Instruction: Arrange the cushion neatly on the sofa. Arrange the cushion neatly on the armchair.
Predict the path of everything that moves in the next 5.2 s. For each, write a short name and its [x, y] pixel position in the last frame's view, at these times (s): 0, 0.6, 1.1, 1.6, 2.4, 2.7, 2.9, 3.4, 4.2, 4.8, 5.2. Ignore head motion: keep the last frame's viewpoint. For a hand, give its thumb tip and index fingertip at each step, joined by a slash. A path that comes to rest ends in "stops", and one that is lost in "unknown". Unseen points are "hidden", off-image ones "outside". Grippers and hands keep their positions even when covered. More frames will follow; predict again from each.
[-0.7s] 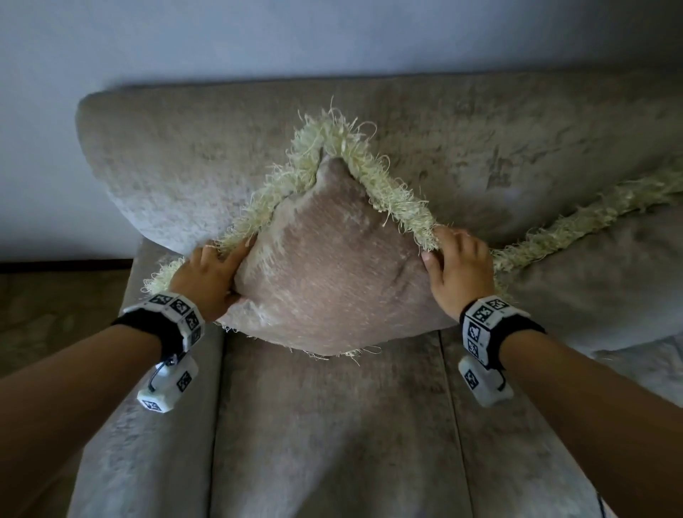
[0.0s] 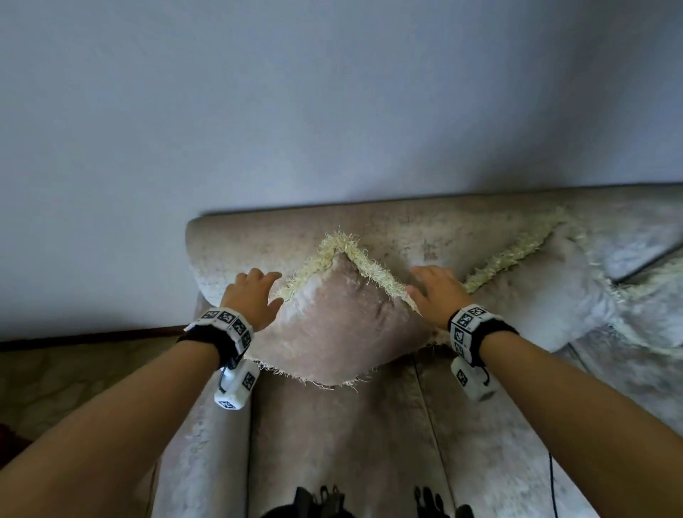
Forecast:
left hand: [283, 298]/[278, 273] [264, 253]/[253, 222] [43, 506]/outside unknown
right hand: [409, 287]/[411, 270] [406, 254]/[404, 225] [261, 335]/[245, 297] outside unknown

